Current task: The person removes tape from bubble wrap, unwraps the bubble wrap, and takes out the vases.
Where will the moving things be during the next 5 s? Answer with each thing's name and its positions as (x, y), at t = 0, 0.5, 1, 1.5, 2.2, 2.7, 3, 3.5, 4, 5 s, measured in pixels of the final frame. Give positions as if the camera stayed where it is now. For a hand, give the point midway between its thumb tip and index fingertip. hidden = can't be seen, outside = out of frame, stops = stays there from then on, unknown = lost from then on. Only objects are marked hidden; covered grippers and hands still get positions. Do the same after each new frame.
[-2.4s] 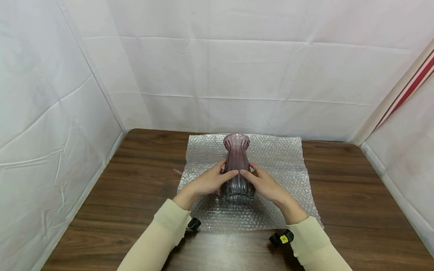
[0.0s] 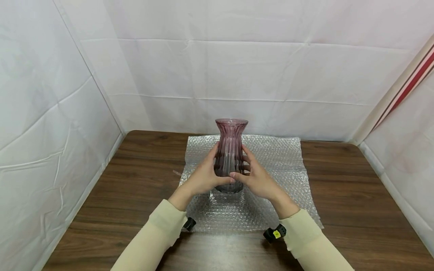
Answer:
purple ribbed glass vase: (231, 157) (232, 156) (231, 156) (229, 157) (225, 156) (218, 153) (213, 151) (206, 149) (198, 147) (185, 142)
left hand: (230, 158) (230, 161) (232, 156) (232, 157) (229, 156) (224, 154) (218, 152) (212, 150) (204, 147) (191, 141)
right hand: (237, 157) (236, 159) (234, 159) (234, 160) (232, 159) (225, 157) (221, 157) (217, 157) (211, 157) (199, 153)

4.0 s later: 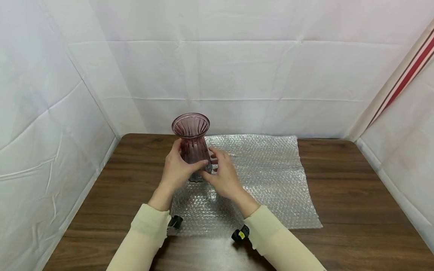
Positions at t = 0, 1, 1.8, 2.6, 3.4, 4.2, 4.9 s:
purple ribbed glass vase: (194, 148) (181, 144) (171, 142) (159, 140) (154, 141) (150, 143) (148, 143)
left hand: (200, 149) (186, 143) (178, 142) (167, 140) (160, 141) (156, 143) (155, 143)
right hand: (207, 158) (195, 155) (190, 156) (183, 158) (176, 163) (173, 167) (171, 166)

